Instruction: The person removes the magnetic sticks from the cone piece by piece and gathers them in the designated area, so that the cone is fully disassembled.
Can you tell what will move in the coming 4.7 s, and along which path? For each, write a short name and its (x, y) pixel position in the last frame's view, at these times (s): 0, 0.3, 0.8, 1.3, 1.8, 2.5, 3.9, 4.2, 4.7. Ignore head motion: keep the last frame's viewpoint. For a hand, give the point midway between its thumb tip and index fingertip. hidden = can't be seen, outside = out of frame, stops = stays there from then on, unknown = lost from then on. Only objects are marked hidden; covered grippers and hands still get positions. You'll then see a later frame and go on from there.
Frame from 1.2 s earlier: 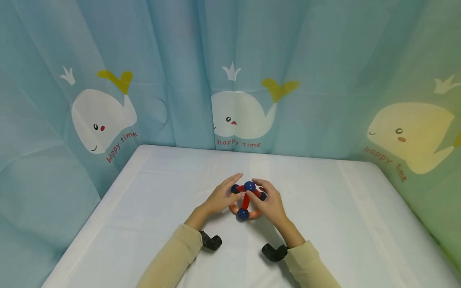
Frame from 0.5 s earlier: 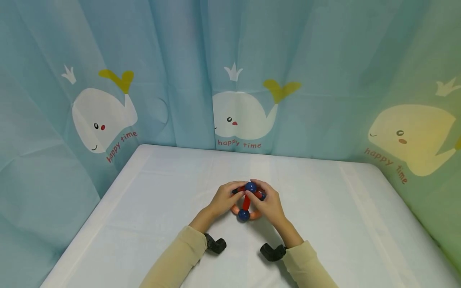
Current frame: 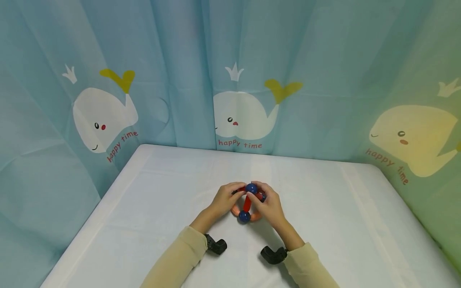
red magnetic stick: (247, 205) (247, 205) (245, 205) (240, 205) (239, 204) (239, 201) (231, 199) stops
red magnetic stick: (259, 195) (259, 195) (258, 197) (255, 200) (254, 200) (254, 199) (250, 206) stops
blue magnetic ball: (244, 217) (244, 217) (240, 215) (232, 215) (232, 215) (233, 217) (225, 209) (223, 210) hidden
blue magnetic ball: (263, 197) (263, 197) (262, 200) (260, 204) (260, 204) (259, 202) (251, 213) stops
curved peach magnetic stick: (256, 217) (256, 217) (251, 218) (246, 220) (245, 220) (246, 219) (237, 219) stops
curved peach magnetic stick: (236, 210) (236, 210) (233, 207) (230, 207) (227, 204) hidden hidden hidden hidden
left hand: (256, 189) (255, 189) (254, 186) (254, 185) (244, 188) (252, 201) (242, 198) (241, 196) (256, 200)

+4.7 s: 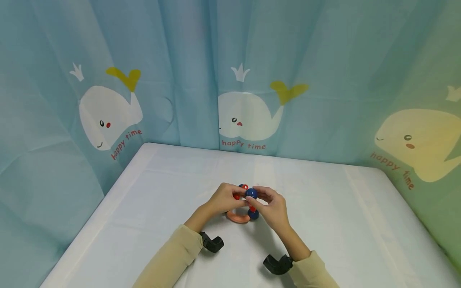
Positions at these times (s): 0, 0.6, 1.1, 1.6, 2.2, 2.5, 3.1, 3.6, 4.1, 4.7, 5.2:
blue magnetic ball: (251, 194) (255, 186) (262, 176) (262, 179) stops
left hand: (259, 201) (260, 201) (258, 203) (258, 204) (259, 203) (258, 203) (237, 203) (236, 208) stops
right hand: (258, 194) (263, 186) (270, 175) (270, 178) (270, 180) (270, 180) (268, 183) (250, 207) (240, 212) (235, 206) (235, 206)

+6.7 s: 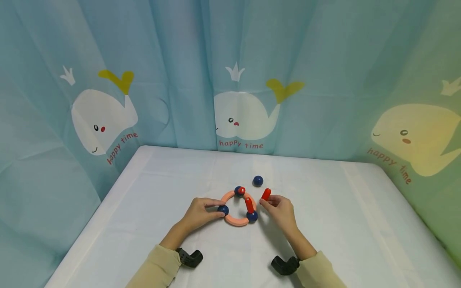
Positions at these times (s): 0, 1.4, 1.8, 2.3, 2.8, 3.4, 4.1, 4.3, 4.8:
red magnetic stick: (266, 195) (265, 200) (265, 200) (262, 199) (257, 197) stops
red magnetic stick: (249, 206) (249, 206) (245, 205) (242, 204) (242, 203) (242, 202) (258, 191) (268, 191) (275, 196)
blue magnetic ball: (223, 210) (223, 210) (219, 206) (218, 203) stops
blue magnetic ball: (252, 216) (252, 216) (247, 216) (243, 215) stops
left hand: (233, 209) (233, 209) (231, 205) (241, 206) (253, 220) (253, 216) stops
right hand: (272, 201) (276, 207) (277, 205) (264, 203) (252, 205) (252, 205) (267, 193) (276, 193) (284, 198)

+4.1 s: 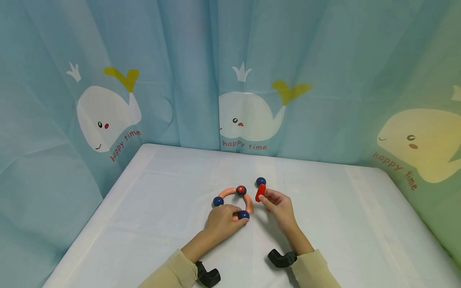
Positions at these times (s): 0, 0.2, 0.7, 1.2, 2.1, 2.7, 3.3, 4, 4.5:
red magnetic stick: (261, 193) (271, 193) (278, 198) (274, 204) (269, 202) (265, 202) stops
blue magnetic ball: (243, 215) (244, 215) (243, 215) (243, 216) (243, 216) (235, 214) (231, 217) stops
curved peach magnetic stick: (235, 218) (235, 218) (235, 218) (235, 218) (233, 218) (225, 215) (221, 216) stops
curved peach magnetic stick: (249, 202) (249, 202) (249, 202) (249, 202) (249, 203) (243, 202) (243, 207) (242, 209) (242, 211)
left hand: (256, 216) (255, 216) (255, 216) (255, 216) (253, 217) (246, 215) (242, 219) (246, 195) (252, 197)
right hand: (270, 195) (279, 195) (287, 200) (285, 205) (281, 205) (276, 204) (275, 203) (267, 193) (253, 195)

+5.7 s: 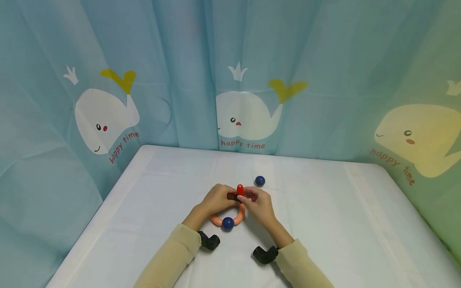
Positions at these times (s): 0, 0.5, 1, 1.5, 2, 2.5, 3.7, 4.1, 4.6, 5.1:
red magnetic stick: (241, 190) (270, 189) (270, 198) stops
curved peach magnetic stick: (241, 214) (240, 216) (240, 214) (240, 214) (240, 214) (240, 214) (240, 214) (240, 214) (240, 207) (238, 204)
left hand: (249, 200) (249, 201) (249, 201) (249, 201) (249, 201) (242, 208) (229, 227) (230, 227) (226, 228) (227, 230)
right hand: (249, 194) (277, 193) (279, 201) (278, 203) (277, 204) (282, 201) (230, 224) (229, 227) (232, 227) (236, 224)

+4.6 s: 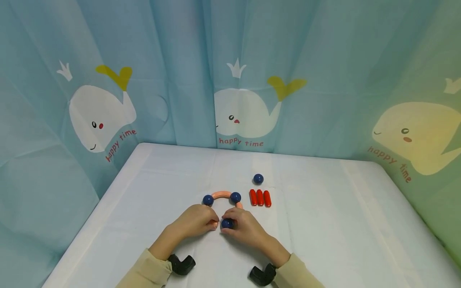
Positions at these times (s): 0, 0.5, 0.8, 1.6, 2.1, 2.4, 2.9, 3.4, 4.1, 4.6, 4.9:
blue magnetic ball: (208, 201) (207, 205) (205, 206) (207, 208) (208, 209) (208, 210) (207, 212) (207, 214) stops
blue magnetic ball: (228, 224) (230, 221) (234, 217) (236, 214) stops
blue magnetic ball: (236, 198) (232, 194) (227, 191) (224, 189) (224, 189) (224, 189) (223, 190) stops
curved peach magnetic stick: (215, 224) (217, 227) (219, 228) (214, 224) (214, 223) (214, 224) (220, 227) (247, 203) (270, 193) (274, 194) (276, 196)
curved peach magnetic stick: (221, 194) (217, 194) (213, 194) (213, 193) (213, 193) (213, 193) (211, 195) stops
left hand: (224, 226) (226, 229) (227, 229) (222, 208) (220, 211) (219, 212) (218, 214) (218, 215) stops
right hand: (230, 225) (235, 222) (239, 219) (231, 220) (226, 229) (227, 230) (234, 231) (258, 210) (281, 198) (284, 199) (285, 199)

